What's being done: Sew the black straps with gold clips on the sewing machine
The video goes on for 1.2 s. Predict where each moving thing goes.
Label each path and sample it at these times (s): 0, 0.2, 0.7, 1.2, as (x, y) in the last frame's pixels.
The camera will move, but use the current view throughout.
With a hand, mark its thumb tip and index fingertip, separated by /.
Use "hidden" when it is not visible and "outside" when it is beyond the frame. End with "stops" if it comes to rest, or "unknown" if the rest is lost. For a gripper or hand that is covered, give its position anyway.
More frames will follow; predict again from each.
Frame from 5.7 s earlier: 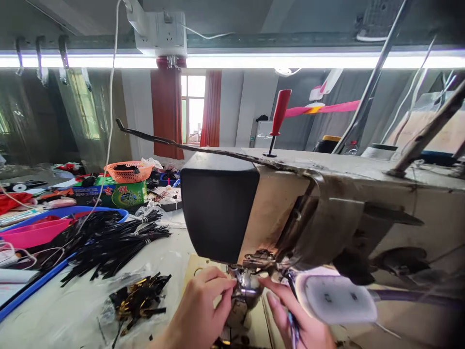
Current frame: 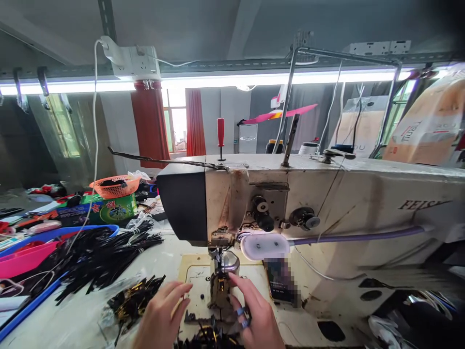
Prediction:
small metal thread scissors: (243, 314) (247, 308) (232, 321) (223, 316)
left hand: (201, 299)/(209, 288) (233, 296)/(242, 276) (234, 290)/(244, 279) (240, 292)/(249, 275)
right hand: (259, 299)/(250, 279) (253, 289)/(249, 274) (249, 293)/(236, 277) (249, 288)/(235, 271)

